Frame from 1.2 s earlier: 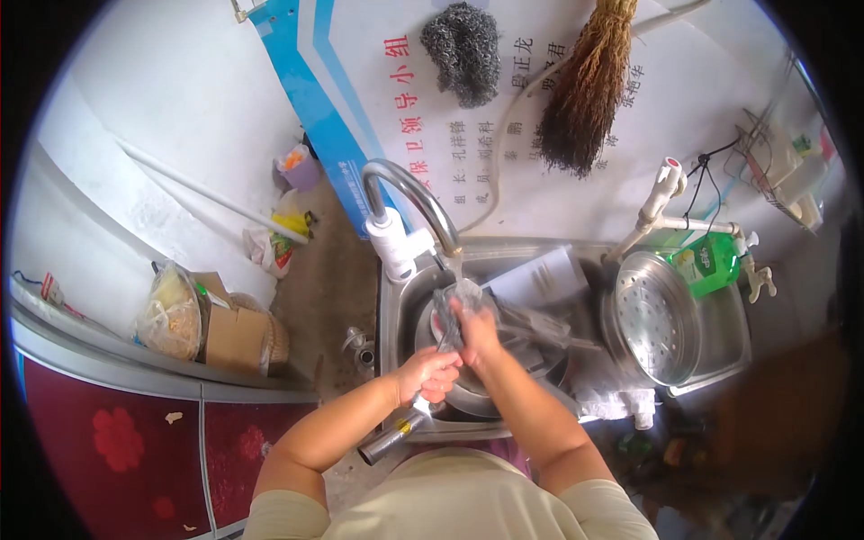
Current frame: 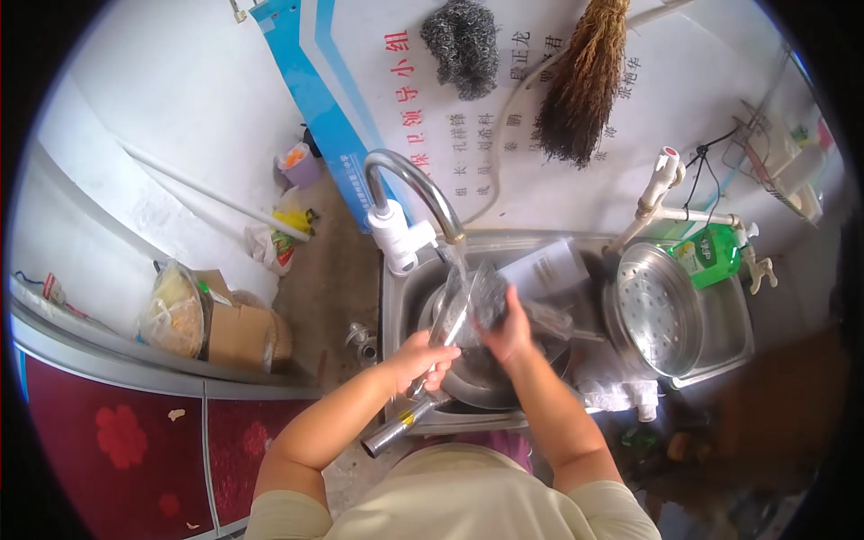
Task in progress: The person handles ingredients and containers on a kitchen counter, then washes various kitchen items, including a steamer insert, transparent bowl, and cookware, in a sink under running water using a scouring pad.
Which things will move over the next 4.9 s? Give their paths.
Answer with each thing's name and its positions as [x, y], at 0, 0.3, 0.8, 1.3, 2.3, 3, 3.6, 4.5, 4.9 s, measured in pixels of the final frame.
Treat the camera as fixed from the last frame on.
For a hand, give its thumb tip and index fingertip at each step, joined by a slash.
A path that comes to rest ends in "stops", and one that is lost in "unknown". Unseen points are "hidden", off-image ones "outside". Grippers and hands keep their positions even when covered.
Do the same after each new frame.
stainless steel tongs: [452, 317] [457, 306] [463, 311] [453, 323] [451, 311] [457, 322] [469, 325] [461, 315] [458, 321]
steel wool scouring pad: [489, 300] [479, 327] [478, 319] [494, 295] [452, 338] [486, 307] [525, 301] [472, 311] [478, 297]
left hand: [458, 352]/[452, 348] [454, 343]/[446, 319] [451, 356]/[443, 351] [438, 364]/[434, 357] [451, 369]/[436, 324] [447, 361]/[430, 318] [451, 359]/[439, 347] [449, 359]/[439, 340] [446, 360]/[431, 353]
right hand: [517, 285]/[488, 284] [502, 312]/[476, 305] [468, 320]/[484, 310] [477, 296]/[486, 290] [433, 353]/[448, 328] [459, 313]/[464, 301] [531, 286]/[528, 286] [461, 312]/[465, 306] [465, 306]/[470, 302]

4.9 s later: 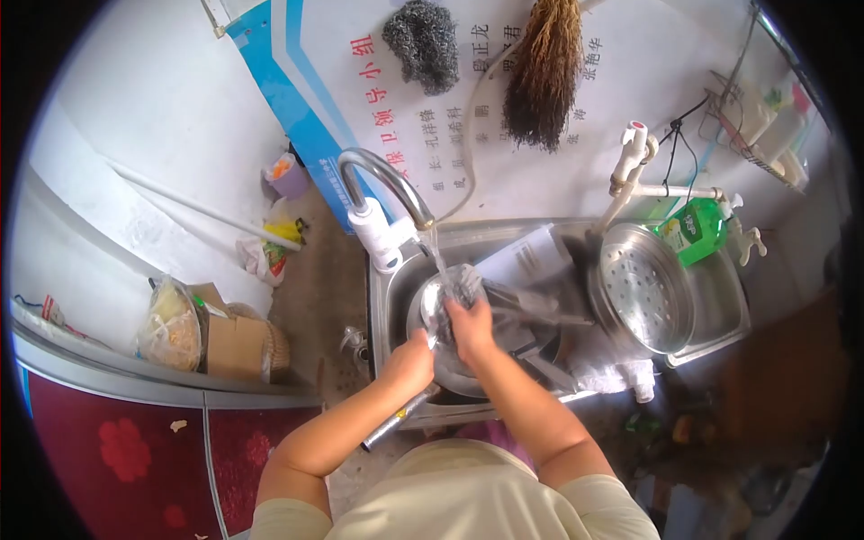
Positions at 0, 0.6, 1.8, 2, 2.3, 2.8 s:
steel wool scouring pad: [462, 288] [500, 272] [450, 338] [450, 343] [456, 323] [467, 308]
left hand: [433, 351]/[418, 346] [429, 347]/[414, 340] [430, 356]/[424, 318] [430, 359]/[425, 328] [433, 359]/[428, 320] [422, 363]/[416, 326]
right hand: [449, 297]/[455, 293] [502, 251]/[499, 254] [443, 333]/[446, 329] [440, 340]/[441, 333] [444, 325]/[450, 322] [453, 308]/[454, 302]

